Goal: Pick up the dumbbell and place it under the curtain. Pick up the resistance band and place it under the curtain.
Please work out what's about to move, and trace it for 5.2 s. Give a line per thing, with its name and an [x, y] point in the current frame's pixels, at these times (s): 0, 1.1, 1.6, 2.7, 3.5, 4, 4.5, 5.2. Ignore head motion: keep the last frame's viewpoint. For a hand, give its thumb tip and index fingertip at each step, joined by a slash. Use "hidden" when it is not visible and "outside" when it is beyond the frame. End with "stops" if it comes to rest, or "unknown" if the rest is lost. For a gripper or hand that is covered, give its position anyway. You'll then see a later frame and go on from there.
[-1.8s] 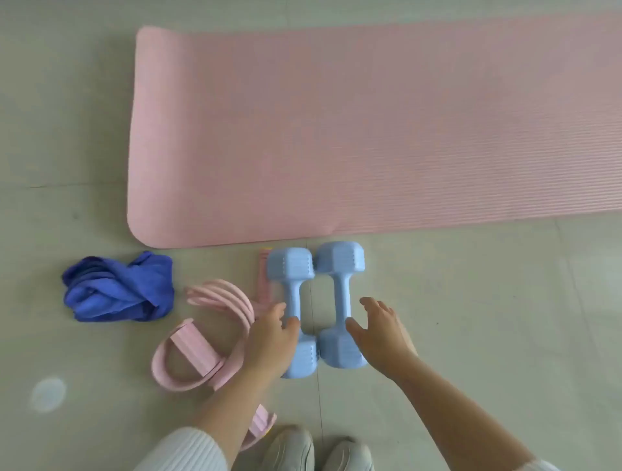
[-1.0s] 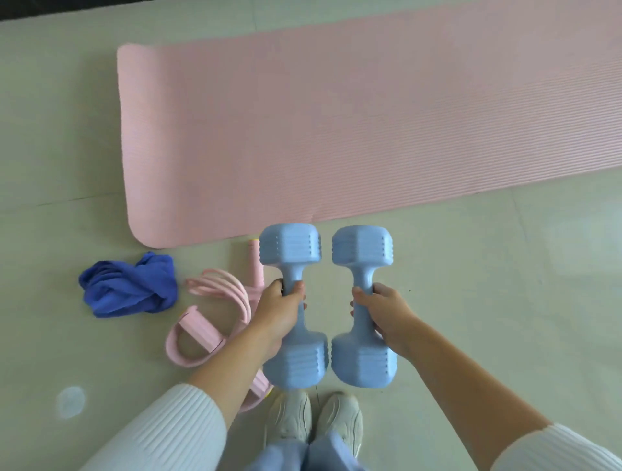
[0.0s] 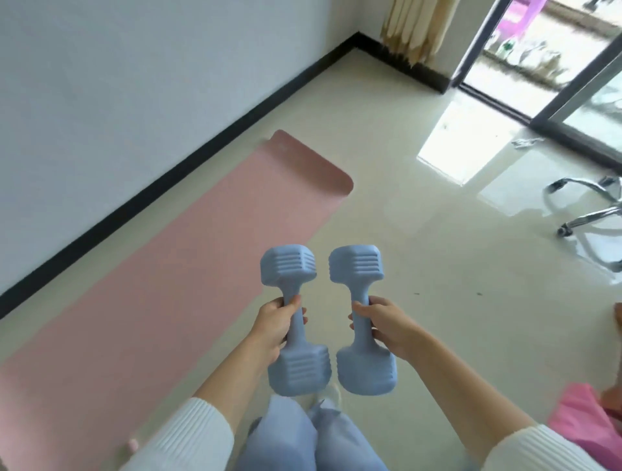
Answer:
light blue dumbbell: [294, 319] [440, 14] outside [406, 83] stops
light blue dumbbell: [362, 318] [476, 25] [457, 5] [417, 95] [418, 92] [424, 76] stops
left hand: [300, 296]/[304, 306] [446, 6]/[444, 16] outside [409, 81]/[409, 85] [408, 84]/[406, 88] [406, 55]/[403, 59] outside [404, 10]/[385, 13]
right hand: [353, 305]/[351, 309] [470, 20]/[469, 27] [456, 0]/[453, 7] [417, 91]/[415, 96] [417, 90]/[418, 92] [426, 56]/[427, 60] outside [416, 4]/outside

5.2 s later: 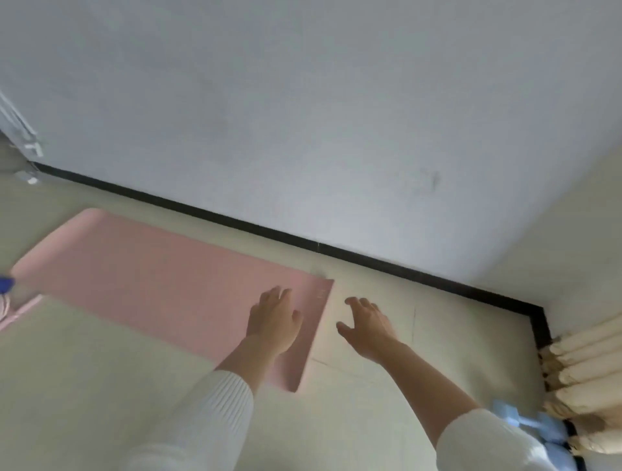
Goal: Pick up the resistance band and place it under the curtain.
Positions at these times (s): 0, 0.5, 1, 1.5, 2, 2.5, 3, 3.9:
pink pedal resistance band: [12, 311] [12, 311] [12, 311] [12, 311] [12, 311] [12, 311] outside outside
left hand: [296, 305]/[291, 285] outside outside outside outside outside outside outside
right hand: [338, 320]/[347, 297] [10, 332]/[32, 306] outside outside outside [15, 309]/[22, 302] [22, 305]/[19, 302] outside

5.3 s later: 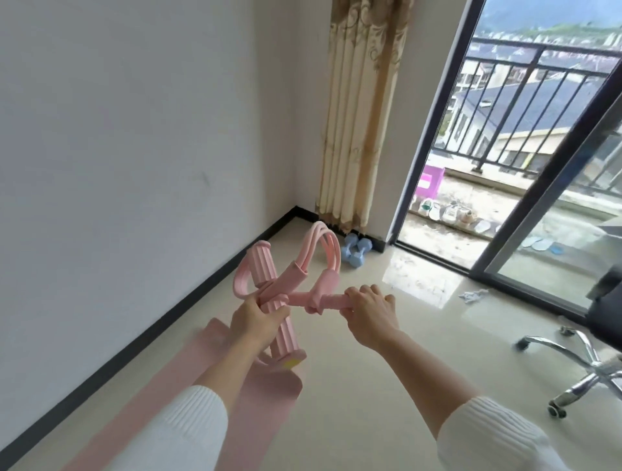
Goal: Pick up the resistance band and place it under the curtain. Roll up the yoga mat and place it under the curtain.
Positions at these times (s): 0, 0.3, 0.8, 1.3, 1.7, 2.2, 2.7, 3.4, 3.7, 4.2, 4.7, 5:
pink pedal resistance band: [292, 289] [327, 221] [349, 179] [329, 197] [321, 231] [320, 237] stops
left hand: [288, 303]/[271, 292] [325, 230]/[311, 224] [349, 183]/[337, 186] [329, 198]/[323, 199] [320, 233]/[316, 234] [321, 238]/[316, 240] [323, 243]/[319, 244] [322, 223]/[320, 223] [320, 206]/[317, 205] [327, 237]/[320, 234] [274, 285]/[265, 280] [219, 382]/[211, 371]
right hand: [346, 301]/[347, 297] [368, 234]/[370, 230] [379, 184]/[380, 184] [350, 204]/[350, 203] [337, 236]/[337, 234] [333, 240]/[334, 238] [331, 243]/[332, 245] [332, 222]/[331, 219] [334, 204]/[332, 202] [352, 231]/[346, 228] [307, 270]/[299, 265] [260, 359]/[258, 352]

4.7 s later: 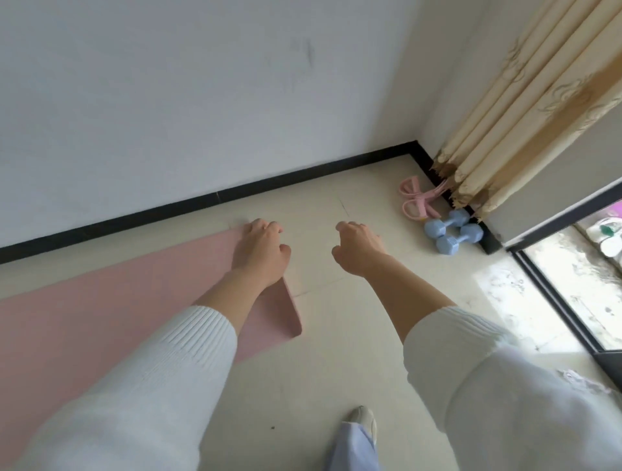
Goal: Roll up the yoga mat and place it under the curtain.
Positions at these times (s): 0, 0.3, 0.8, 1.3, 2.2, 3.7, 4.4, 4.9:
pink yoga mat: [117, 325] [117, 325] [117, 325] [198, 304] [220, 301] [192, 315] [203, 308] [203, 311]
left hand: [282, 241]/[279, 226] [182, 303]/[185, 286] [227, 324]/[223, 309] [241, 320]/[239, 302] [253, 284]/[251, 276] [177, 329]/[181, 324] [179, 319]/[170, 308] [174, 323]/[166, 311]
right hand: [343, 244]/[340, 230] [239, 305]/[244, 295] [261, 317]/[266, 301] [275, 291]/[278, 284] [262, 295]/[263, 291] [184, 309]/[185, 305] [197, 313]/[194, 311] [190, 317]/[194, 316]

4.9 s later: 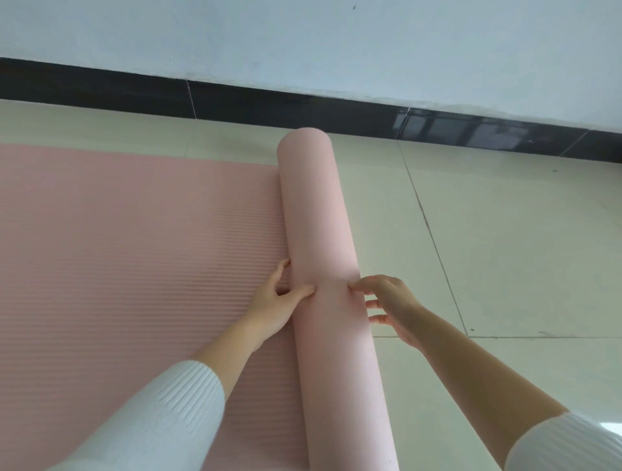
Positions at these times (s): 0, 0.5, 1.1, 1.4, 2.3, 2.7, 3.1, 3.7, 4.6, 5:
pink yoga mat: [296, 301] [201, 309] [130, 308] [143, 310] [331, 332] [357, 327] [349, 325] [269, 336] [53, 353] [102, 352]
left hand: [315, 286]/[296, 256] [198, 284]/[214, 290] [123, 291]/[137, 286] [131, 290]/[145, 281] [342, 290]/[332, 303] [375, 288]/[339, 270] [364, 281]/[333, 263] [246, 299]/[256, 318] [27, 300]/[36, 295] [88, 304]/[95, 281]
right hand: [353, 287]/[352, 290] [264, 256]/[261, 250] [152, 293]/[195, 259] [140, 307]/[209, 276] [369, 339]/[391, 291] [406, 336]/[393, 301] [390, 320]/[401, 288] [314, 293]/[311, 297] [146, 302]/[142, 298] [152, 309]/[159, 306]

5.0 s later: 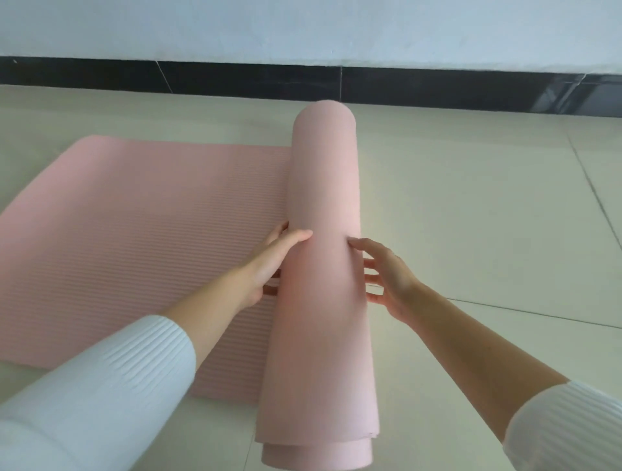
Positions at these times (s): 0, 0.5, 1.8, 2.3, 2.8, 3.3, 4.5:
pink yoga mat: [311, 272] [487, 297] [315, 286] [244, 285] [275, 282] [481, 293] [382, 190]
left hand: [313, 232]/[303, 221] [497, 281]/[476, 250] [297, 244]/[296, 260] [222, 251]/[214, 245] [257, 246]/[249, 226] [487, 278]/[430, 246] [340, 131]/[337, 161]
right hand: [349, 244]/[345, 247] [551, 267]/[526, 275] [363, 224]/[349, 227] [285, 244]/[278, 236] [310, 247]/[308, 252] [527, 264]/[513, 277] [433, 109]/[430, 127]

